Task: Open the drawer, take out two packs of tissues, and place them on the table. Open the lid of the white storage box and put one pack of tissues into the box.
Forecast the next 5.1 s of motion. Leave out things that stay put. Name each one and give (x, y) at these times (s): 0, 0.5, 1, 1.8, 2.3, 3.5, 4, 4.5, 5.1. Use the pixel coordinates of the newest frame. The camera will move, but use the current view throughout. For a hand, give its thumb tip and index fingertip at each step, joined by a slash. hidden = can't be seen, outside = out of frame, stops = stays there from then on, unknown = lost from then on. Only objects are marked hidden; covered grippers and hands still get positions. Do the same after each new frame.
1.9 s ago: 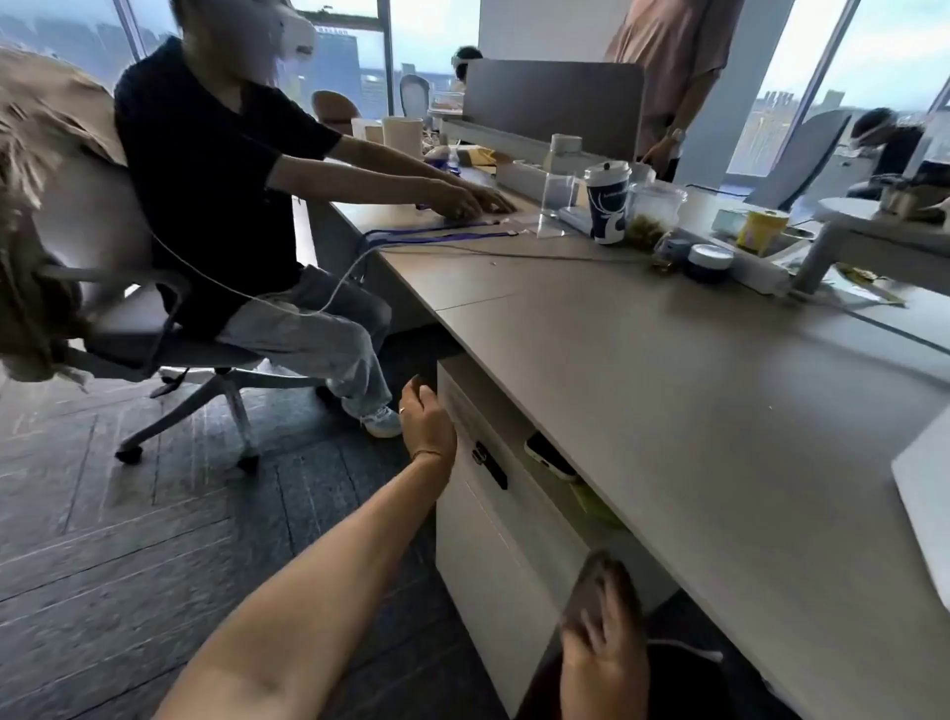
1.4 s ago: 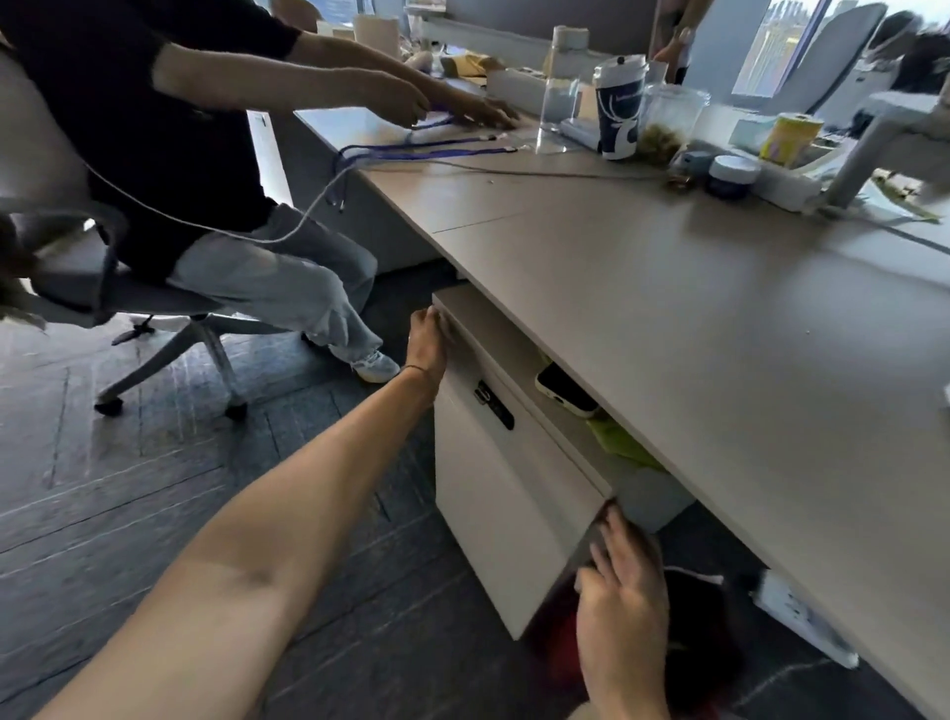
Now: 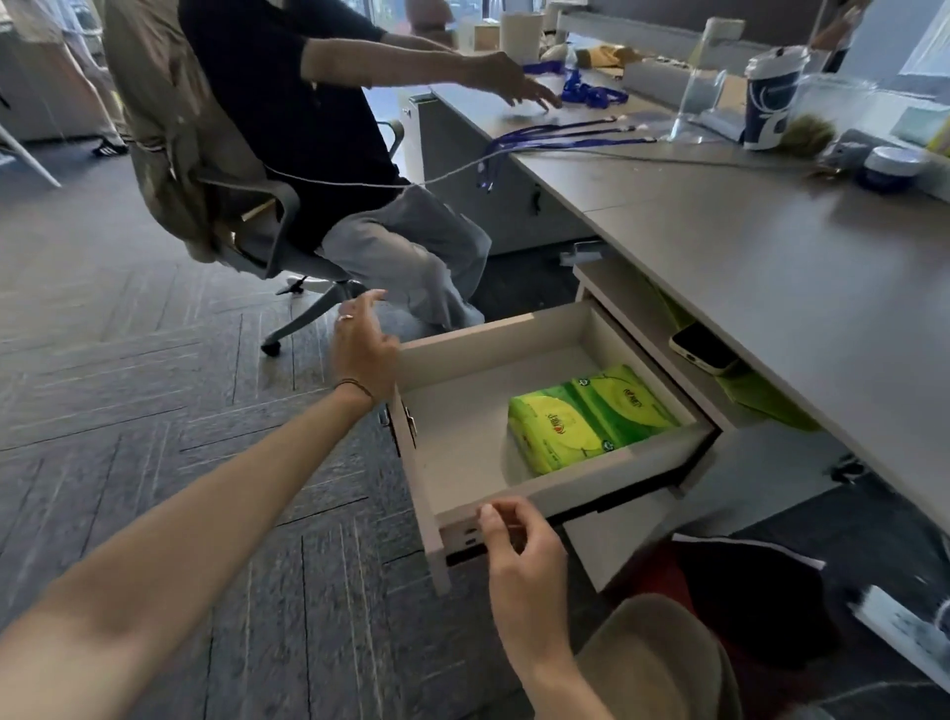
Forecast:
beige cabinet drawer: (527, 423) (507, 441) stops
green tissue pack: (557, 430) (562, 424) (514, 432) (512, 435) (628, 285) (775, 239) (766, 245) stops
green tissue pack: (623, 408) (630, 390) (594, 381) (591, 351) (819, 243) (892, 256) stops
left hand: (385, 332)/(383, 302) (548, 454)/(603, 418) (491, 453)/(526, 402) (511, 476)/(532, 390) (627, 343)/(623, 223) (927, 170)/(908, 142) outside outside outside
right hand: (484, 505)/(474, 518) (614, 410)/(602, 390) (586, 410)/(600, 359) (582, 374)/(613, 333) (812, 273)/(888, 171) (945, 225)/outside outside outside outside

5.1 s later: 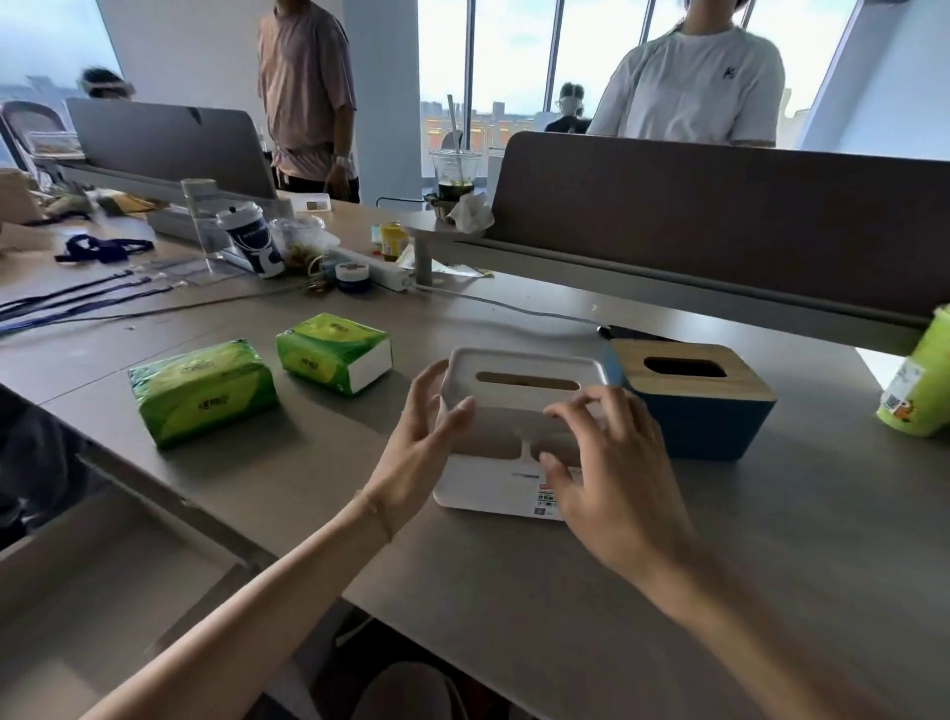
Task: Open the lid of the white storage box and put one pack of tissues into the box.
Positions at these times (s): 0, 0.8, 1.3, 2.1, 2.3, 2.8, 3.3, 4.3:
white slotted lid: (522, 401) (526, 401) (526, 397) (793, 451) (841, 524) (819, 520) (806, 544) (806, 544)
left hand: (475, 402)/(458, 363) (500, 467)/(501, 455) (510, 451)/(508, 445) (840, 469)/(847, 462) (923, 532)/(906, 523) (850, 587)/(859, 580) (682, 428)/(681, 395) (320, 326)/(327, 308)
right hand: (541, 457)/(549, 416) (541, 480)/(548, 468) (539, 454)/(540, 451) (936, 500)/(914, 486) outside (918, 633)/(907, 617) (734, 475)/(733, 422) (328, 368)/(360, 334)

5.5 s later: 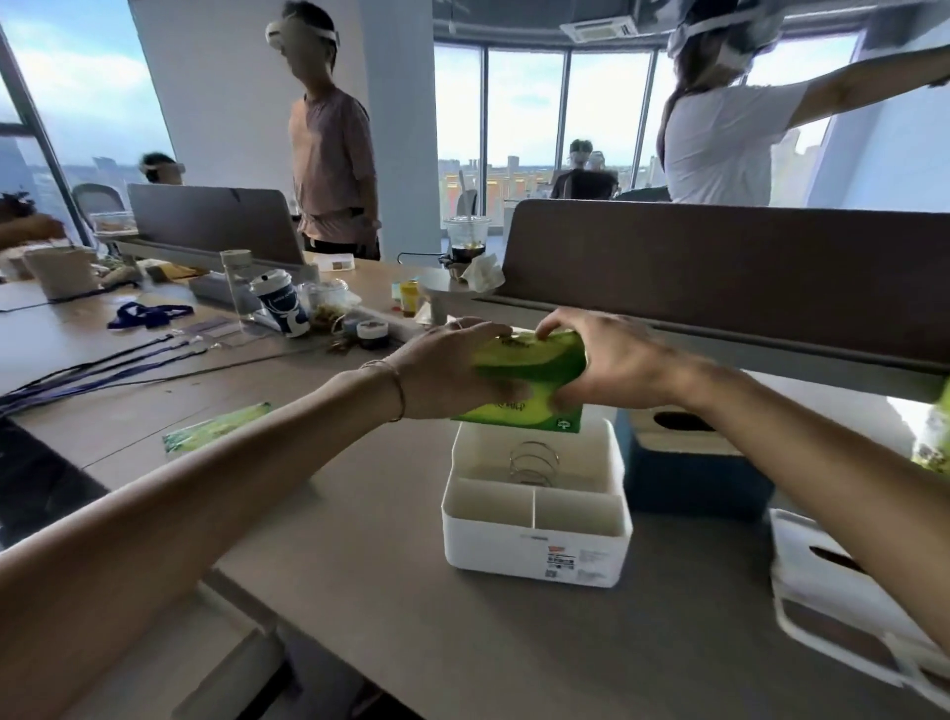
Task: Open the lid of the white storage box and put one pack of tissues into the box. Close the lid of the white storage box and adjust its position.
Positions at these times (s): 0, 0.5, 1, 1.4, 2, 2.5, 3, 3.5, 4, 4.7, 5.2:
green tissue pack: (522, 380) (541, 441) (562, 447) (536, 461) (536, 461) (536, 461) (536, 461) (536, 461) hidden hidden hidden
white storage box: (536, 502) (536, 502) (536, 502) (536, 502) (536, 502) (536, 502) (536, 502) (536, 502) (536, 502) (536, 502) (536, 527)
white slotted lid: (853, 601) (853, 601) (853, 601) (853, 601) (851, 608) (877, 560) (677, 447) (539, 446) (537, 468) stops
left hand: (527, 392)/(514, 335) (523, 470)/(524, 400) (593, 449)/(587, 384) (820, 505)/(820, 445) (870, 609)/(880, 572) (901, 552)/(919, 508) (667, 439)/(683, 402) (510, 444)/(527, 409) (512, 471)/(524, 436) (520, 435)/(515, 403) (520, 438)/(523, 410)
right hand: (547, 406)/(533, 337) (560, 467)/(543, 406) (596, 457)/(586, 391) (868, 517)/(834, 468) outside/(947, 574) outside (725, 475)/(703, 424) (550, 462)/(544, 425) (542, 489)/(541, 444) (544, 443)/(557, 405) (540, 446)/(551, 411)

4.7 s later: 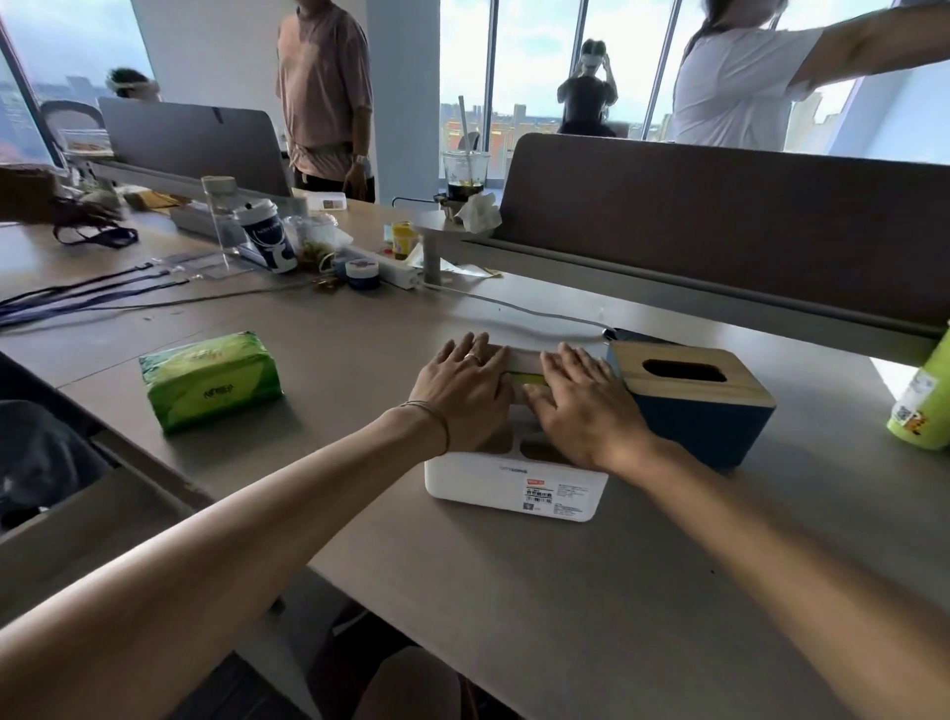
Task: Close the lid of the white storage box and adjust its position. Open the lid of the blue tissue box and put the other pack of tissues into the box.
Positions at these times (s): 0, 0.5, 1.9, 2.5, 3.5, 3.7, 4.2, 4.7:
white storage box: (517, 460) (518, 460) (488, 319) (487, 316) (491, 309) stops
white slotted lid: (520, 401) (517, 403) (496, 287) stops
blue tissue box: (695, 419) (695, 419) (695, 419) (695, 419) (653, 440) (646, 449) (651, 454) (663, 443)
wooden slotted lid: (687, 371) (687, 371) (687, 371) (687, 371) (668, 383) (661, 389) (669, 392) (686, 358)
left hand: (506, 373)/(504, 342) (506, 376)/(511, 349) (485, 291)/(494, 266) (488, 287)/(485, 254) (654, 410)/(652, 360) (647, 427)/(638, 361) (621, 451)/(605, 349) (644, 426)/(606, 289)
right hand: (530, 381)/(547, 346) (526, 383)/(540, 352) (510, 285)/(525, 275) (503, 278)/(519, 264) (691, 392)/(692, 367) (684, 401)/(681, 377) (631, 371)/(659, 418) (647, 342)/(676, 389)

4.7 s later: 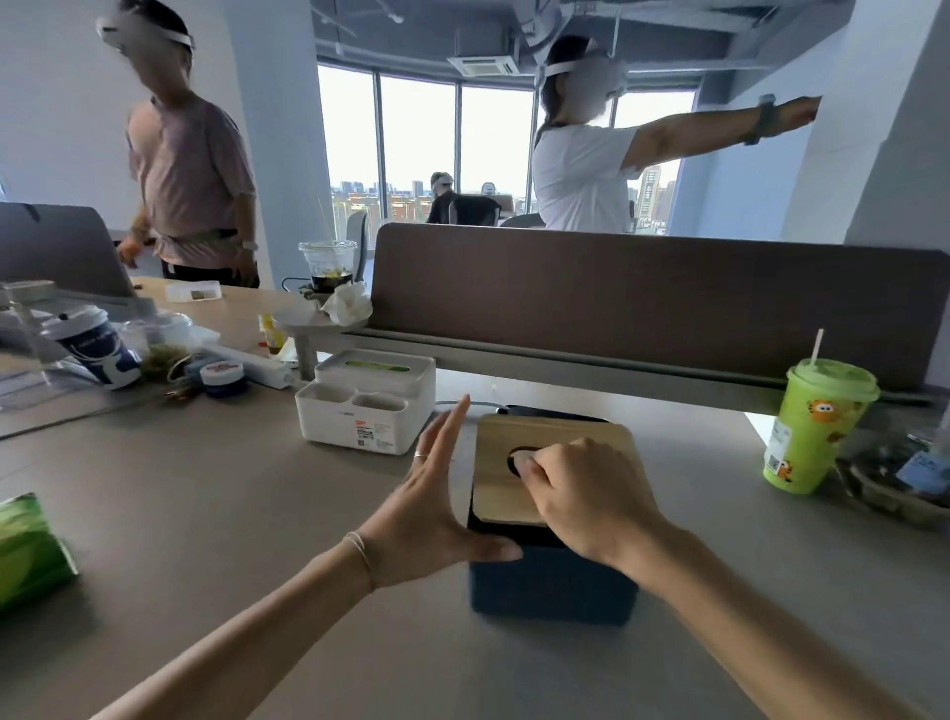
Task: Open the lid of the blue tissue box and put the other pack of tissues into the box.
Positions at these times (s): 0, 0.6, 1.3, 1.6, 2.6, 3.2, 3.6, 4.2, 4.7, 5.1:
green tissue pack: (27, 552) (27, 552) (27, 552) (27, 552) (27, 552) (27, 552) (6, 561) (202, 480) (472, 436) (561, 476)
wooden slotted lid: (555, 468) (757, 541) (854, 660) stops
left hand: (524, 555)/(467, 393) (777, 622)/(770, 465) outside/(831, 595) (875, 664)/(840, 540) (293, 467)/(292, 400) outside outside (160, 552)/(164, 426) (447, 489)/(457, 379) (539, 525)/(550, 419)
right hand: (516, 451)/(552, 503) (755, 525)/(786, 572) (908, 644)/(878, 622) (911, 605)/(878, 578) (314, 462)/(315, 421) (50, 538)/(47, 491) (28, 554)/(26, 495) (188, 534)/(175, 405) (491, 486)/(467, 358) (590, 521)/(564, 400)

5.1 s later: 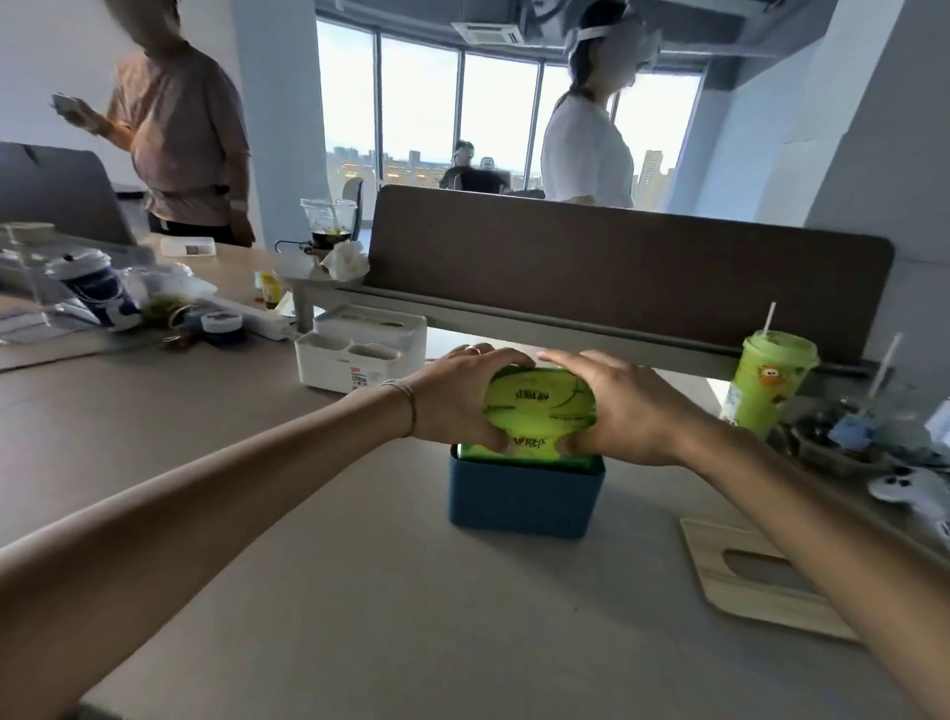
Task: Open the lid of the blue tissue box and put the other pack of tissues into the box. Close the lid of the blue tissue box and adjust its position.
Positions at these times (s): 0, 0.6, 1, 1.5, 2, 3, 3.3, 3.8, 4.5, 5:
green tissue pack: (534, 414) (522, 464) (520, 464) (517, 464) (517, 464) hidden hidden hidden hidden hidden
wooden slotted lid: (775, 576) (775, 576) (775, 576) (770, 573) (779, 546) (533, 442) (527, 441) (523, 442) stops
left hand: (512, 450)/(527, 364) (509, 506)/(520, 453) (635, 456)/(621, 416) (757, 628)/(743, 512) (770, 592)/(760, 480) (491, 477)/(507, 401) (482, 478)/(497, 401) (477, 476)/(485, 412) (490, 482)/(499, 442) (489, 483)/(484, 445)
right hand: (556, 446)/(540, 345) (530, 472)/(531, 462) (643, 428)/(632, 432) (805, 536)/(785, 526) (809, 538)/(792, 486) (576, 490)/(547, 393) (572, 491)/(544, 395) (578, 492)/(546, 398) (567, 487)/(546, 446) (567, 485)/(548, 450)

